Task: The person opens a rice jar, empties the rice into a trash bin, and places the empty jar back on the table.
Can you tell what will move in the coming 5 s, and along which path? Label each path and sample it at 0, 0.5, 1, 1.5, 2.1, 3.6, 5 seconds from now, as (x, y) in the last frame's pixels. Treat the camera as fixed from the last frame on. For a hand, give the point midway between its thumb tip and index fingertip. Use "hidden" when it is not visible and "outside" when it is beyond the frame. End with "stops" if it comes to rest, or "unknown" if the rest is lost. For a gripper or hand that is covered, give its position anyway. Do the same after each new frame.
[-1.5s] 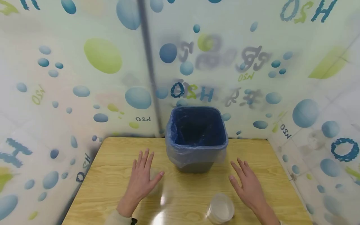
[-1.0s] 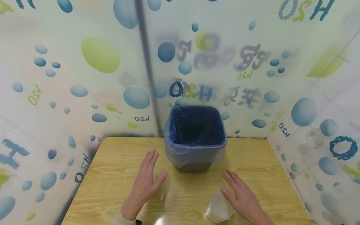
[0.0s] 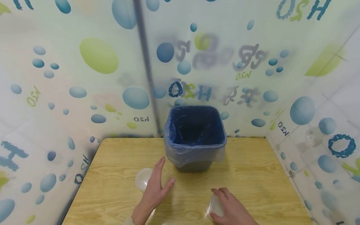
clear plastic rice jar: (216, 209) (210, 197) (202, 187) (194, 179) (191, 177) stops
clear plastic jar lid: (219, 205) (218, 191) (214, 182) (209, 172) (204, 169) stops
left hand: (166, 169) (166, 168) (171, 169) (183, 177) (189, 179) (187, 174) (190, 174)
right hand: (208, 201) (208, 188) (202, 177) (199, 167) (194, 165) stops

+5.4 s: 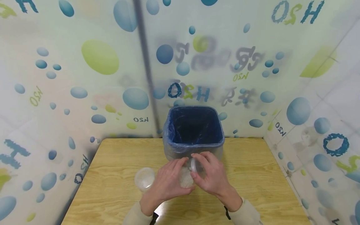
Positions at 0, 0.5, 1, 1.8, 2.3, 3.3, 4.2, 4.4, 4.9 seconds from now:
right hand: (190, 164) (189, 166) (189, 168) (187, 173) (192, 167) (190, 165) (189, 173) (190, 176) (193, 168)

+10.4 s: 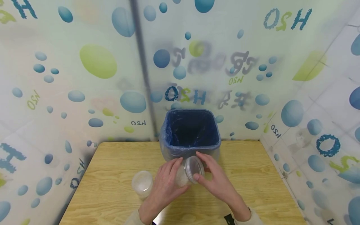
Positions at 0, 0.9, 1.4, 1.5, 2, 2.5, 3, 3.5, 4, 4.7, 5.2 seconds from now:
right hand: (192, 163) (188, 165) (187, 168) (187, 169) (188, 172) (191, 165) (189, 164) (188, 168) (188, 171) (188, 171) (190, 162)

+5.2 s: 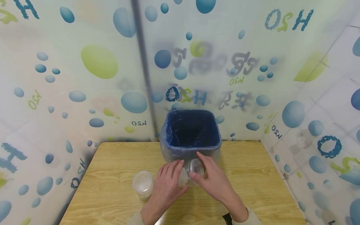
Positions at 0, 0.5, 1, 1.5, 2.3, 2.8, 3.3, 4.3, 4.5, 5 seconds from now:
clear plastic jar lid: (196, 170) (196, 170) (198, 172) (202, 171) (221, 169) (229, 168) (232, 171) (231, 181) stops
right hand: (191, 163) (189, 167) (190, 170) (195, 169) (216, 166) (225, 165) (228, 166) (225, 177) stops

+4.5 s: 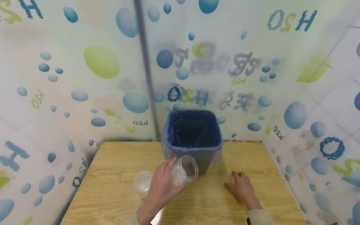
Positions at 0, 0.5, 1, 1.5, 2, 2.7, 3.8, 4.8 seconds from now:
clear plastic rice jar: (182, 173) (182, 172) (181, 172) (181, 171) (181, 172) (177, 170) (160, 148) (163, 135)
left hand: (178, 172) (178, 172) (178, 172) (178, 171) (178, 171) (173, 170) (157, 147) (159, 135)
right hand: (226, 178) (226, 178) (228, 175) (230, 155) (223, 141) (215, 139) stops

